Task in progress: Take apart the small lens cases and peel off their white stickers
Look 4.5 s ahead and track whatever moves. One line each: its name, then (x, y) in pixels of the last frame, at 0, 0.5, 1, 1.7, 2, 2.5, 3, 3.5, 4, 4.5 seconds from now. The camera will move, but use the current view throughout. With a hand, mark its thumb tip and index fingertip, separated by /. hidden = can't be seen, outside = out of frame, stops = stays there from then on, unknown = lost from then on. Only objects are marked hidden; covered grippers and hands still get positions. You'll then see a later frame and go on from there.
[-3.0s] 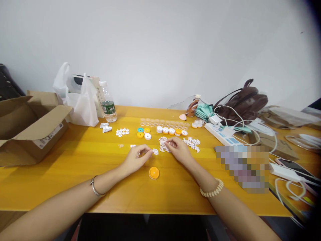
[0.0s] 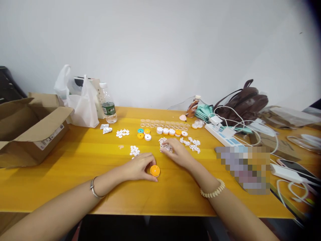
orange round lens case cap: (155, 171) (155, 171) (155, 170) (155, 170) (155, 170) (155, 171) (156, 169) (192, 130) (191, 134) hidden
pile of white ring stickers: (165, 145) (164, 144) (163, 149) (167, 151) stops
right hand: (162, 149)/(162, 146) (159, 144)/(158, 138) (160, 150)/(159, 146) (181, 138)/(186, 138) (185, 141)/(187, 139) (169, 145)/(171, 146) (156, 176)/(154, 169) (189, 131)/(194, 125) (189, 136)/(193, 131) (177, 137)/(177, 138)

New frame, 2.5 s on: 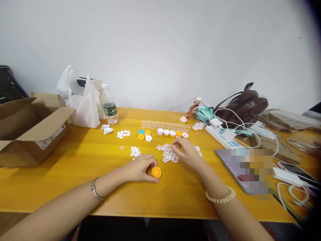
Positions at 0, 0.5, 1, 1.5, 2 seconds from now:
orange round lens case cap: (156, 172) (157, 170) (193, 132) (192, 136) hidden
right hand: (171, 146)/(172, 147) (158, 177)/(155, 170) (190, 133)/(195, 127) (190, 138)/(194, 133) (178, 139)/(178, 139)

